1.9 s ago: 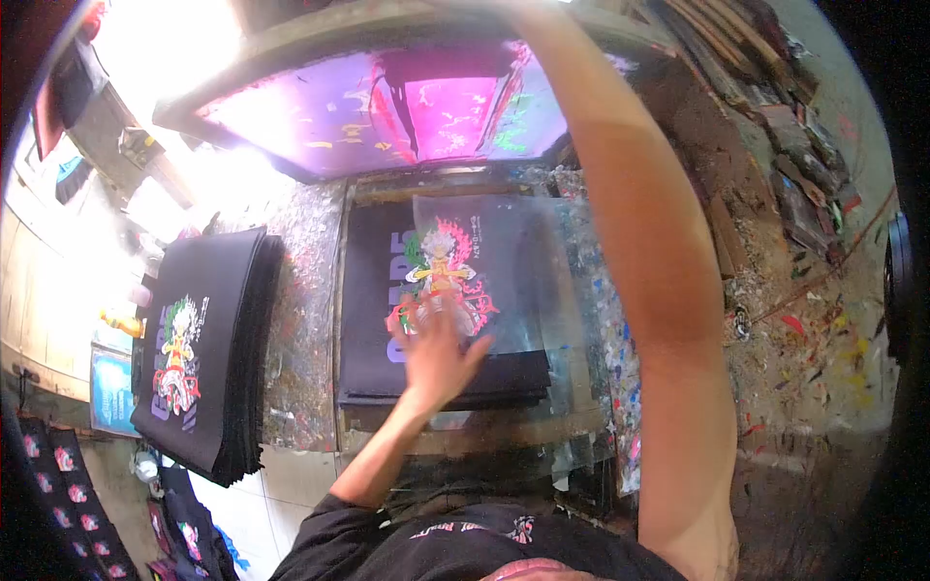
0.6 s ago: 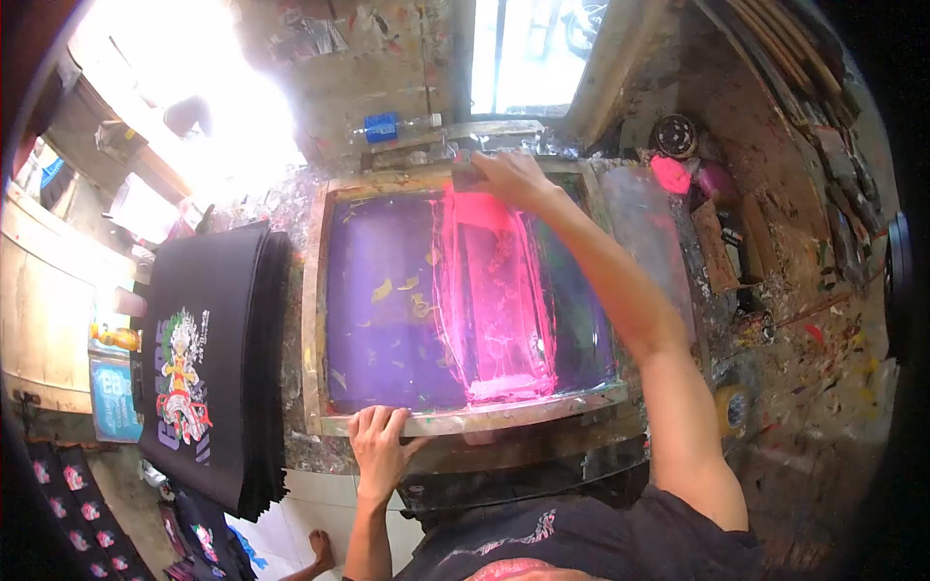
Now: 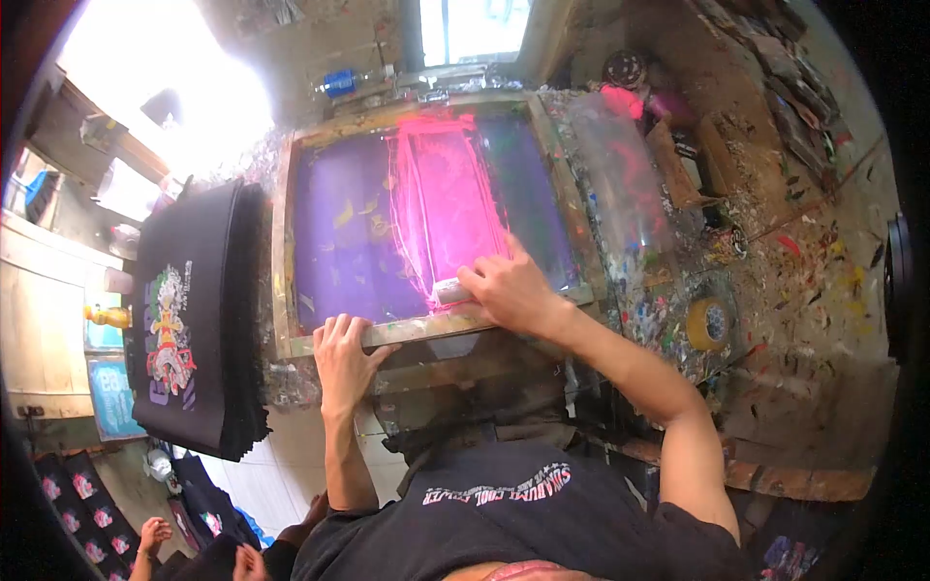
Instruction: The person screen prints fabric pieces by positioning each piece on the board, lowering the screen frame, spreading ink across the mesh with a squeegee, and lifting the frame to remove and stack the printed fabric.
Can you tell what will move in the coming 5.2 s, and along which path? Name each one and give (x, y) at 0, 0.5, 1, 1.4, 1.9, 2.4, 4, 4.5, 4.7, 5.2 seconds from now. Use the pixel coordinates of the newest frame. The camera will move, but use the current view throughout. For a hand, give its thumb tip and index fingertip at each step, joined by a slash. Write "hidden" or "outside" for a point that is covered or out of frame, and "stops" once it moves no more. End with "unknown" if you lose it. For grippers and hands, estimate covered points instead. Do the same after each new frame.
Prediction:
wooden screen printing frame: (424, 221) (386, 71) (373, 41) (377, 51) (387, 43) (373, 35) hidden hidden hidden (392, 33)
clear plastic sheet with pink print: (618, 174) (618, 174) (618, 174) (618, 174) (607, 171) (486, 183) (486, 183) (486, 183) (486, 183) (547, 173)
black printed fabric piece: (455, 300) (455, 300) (341, 276) (170, 363) (186, 365) (186, 365) hidden hidden hidden hidden
left hand: (392, 346)/(366, 326) (399, 300)/(392, 273) (290, 341)/(259, 315) (105, 435)/(73, 431) (659, 277)/(668, 236) (449, 273)/(426, 234) unknown
right hand: (458, 307)/(468, 278) (399, 6)/outside outside outside outside outside unknown

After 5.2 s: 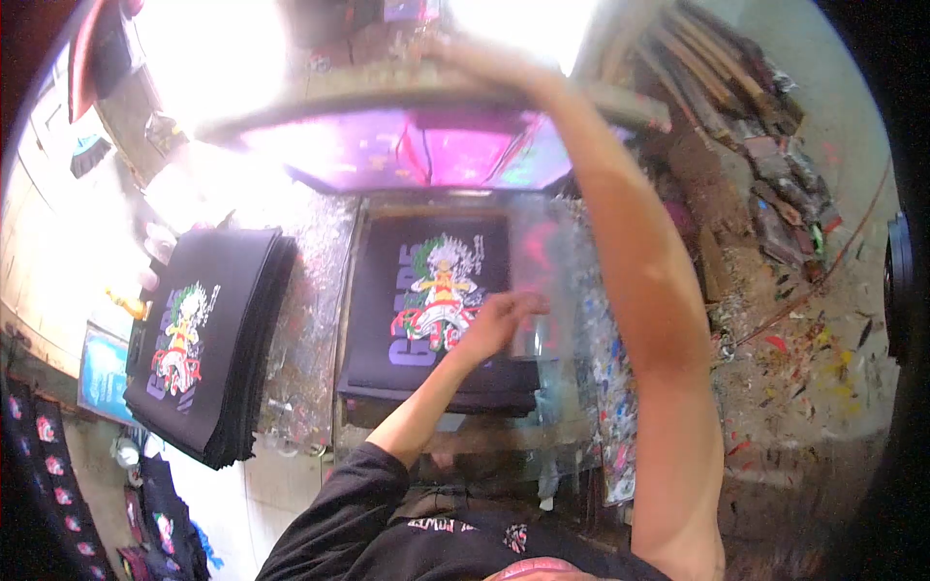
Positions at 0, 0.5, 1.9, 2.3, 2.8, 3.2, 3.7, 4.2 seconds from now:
wooden screen printing frame: (429, 142) (422, 310) (413, 274) (414, 145) (405, 135) (407, 134) (424, 141) (422, 119)
small squeegee: hidden (456, 344) (452, 302) hidden hidden hidden hidden (450, 76)
clear plastic sheet with pink print: (541, 279) (593, 283) (593, 283) (593, 283) (593, 283) (599, 285) (606, 288) (522, 278)
black printed fabric piece: (440, 302) (440, 302) (440, 302) (431, 306) (284, 382) (172, 359) hidden hidden
black printed fabric piece: hidden hidden hidden hidden (391, 337) (391, 337) (391, 337) (434, 301)
left hand: (527, 323)/(528, 299) (385, 405)/(369, 382) (363, 342)/(333, 319) (397, 393)/(406, 375) (273, 379)/(230, 341) (143, 427)/(111, 415) (606, 382)/(618, 340) (449, 370)/(436, 330)
right hand: (413, 73)/(418, 49) (446, 354)/(464, 344) (430, 310)/(472, 288) (453, 61)/(436, 47) (452, 25)/(499, 38) (459, 22)/(486, 15) (486, 38)/(454, 28) (430, 15)/(459, 1)

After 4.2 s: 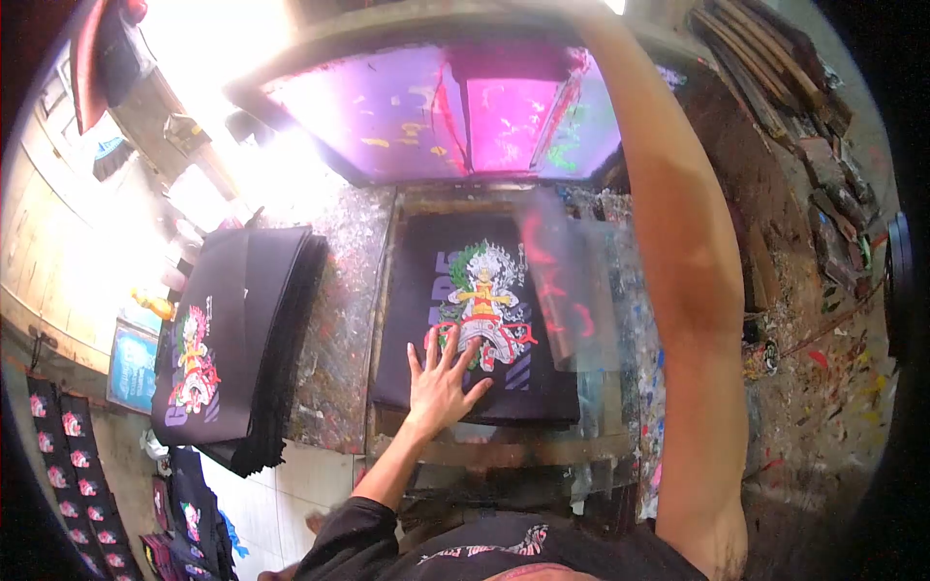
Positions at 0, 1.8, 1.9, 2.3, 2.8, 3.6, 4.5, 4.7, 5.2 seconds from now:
wooden screen printing frame: (458, 109) hidden (462, 123) (474, 298) (467, 310) (468, 308) (460, 304) (461, 305) (449, 311)
small squeegee: (487, 61) hidden (505, 82) (490, 327) (489, 266) (479, 350) (491, 209) (492, 299) (494, 376)
clear plastic sheet with pink print: (570, 283) hidden (561, 273) (669, 287) stops

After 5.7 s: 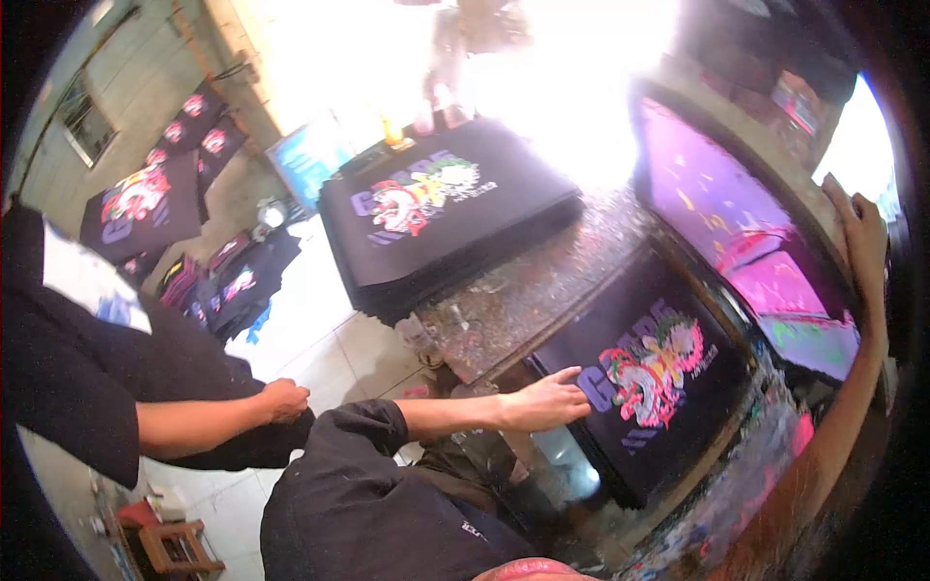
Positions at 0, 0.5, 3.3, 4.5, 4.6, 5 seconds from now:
wooden screen printing frame: (748, 247) (757, 221) hidden (649, 364) stops
small squeegee: hidden hidden hidden (701, 334) (717, 313) (666, 382)
black printed fabric piece: (651, 370) (555, 328) (442, 225) stops
left hand: (563, 422)/(580, 414) (478, 299)/(479, 245) unknown
right hand: (831, 207)/(851, 212) (846, 165)/(857, 200) unknown

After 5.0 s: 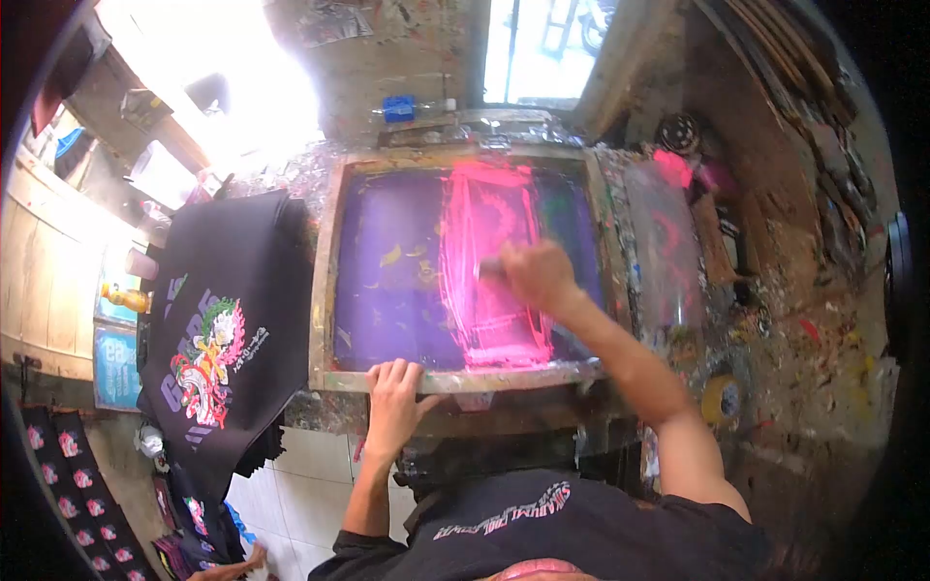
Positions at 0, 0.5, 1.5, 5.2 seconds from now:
wooden screen printing frame: (468, 269) (488, 283) (438, 70) (473, 75)
small squeegee: (500, 269) (515, 346) hidden hidden
clear plastic sheet with pink print: (664, 247) (664, 247) hidden (545, 249)
black printed fabric piece: hidden hidden (425, 321) (229, 372)
left hand: (441, 394)/(421, 374) (430, 382)/(398, 356) (383, 424)/(365, 408) (569, 328)/(523, 279)
right hand: (482, 273)/(512, 259) (497, 349)/(535, 325) outside outside

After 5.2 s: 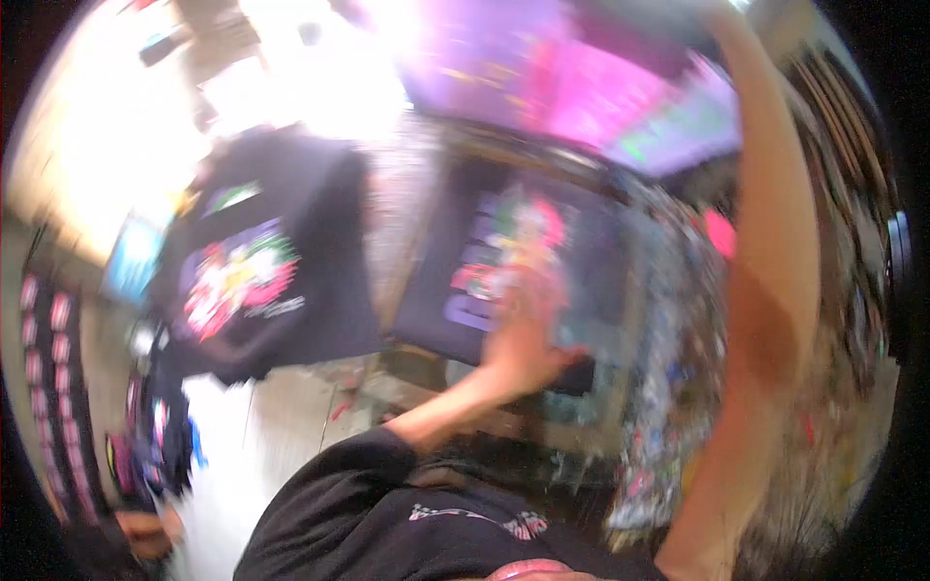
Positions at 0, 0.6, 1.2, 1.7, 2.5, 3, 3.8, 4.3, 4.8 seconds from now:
wooden screen printing frame: (559, 80) (452, 275) (496, 262) (497, 255) (501, 268) (503, 258) (530, 220) (553, 84) (528, 67)
small squeegee: hidden (527, 322) (550, 200) (546, 163) (516, 333) (552, 176) (570, 222) hidden hidden
clear plastic sheet with pink print: (581, 269) (685, 290) stops
black printed fabric piece: (501, 269) (501, 269) (501, 269) (501, 269) (501, 269) (501, 269) (501, 269) (515, 267) (408, 288)
left hand: (582, 344)/(553, 284) (442, 328)/(455, 290) (437, 370)/(422, 348) (434, 371)/(423, 342) (433, 371)/(423, 343) (428, 371)/(424, 341) (436, 251)/(411, 215) (441, 355)/(451, 332) (304, 346)/(301, 333)
right hand: outside (501, 322)/(523, 314) (543, 199)/(555, 199) (534, 171)/(552, 154) (514, 337)/(528, 330) (533, 186)/(555, 171) (535, 232)/(601, 223) outside outside

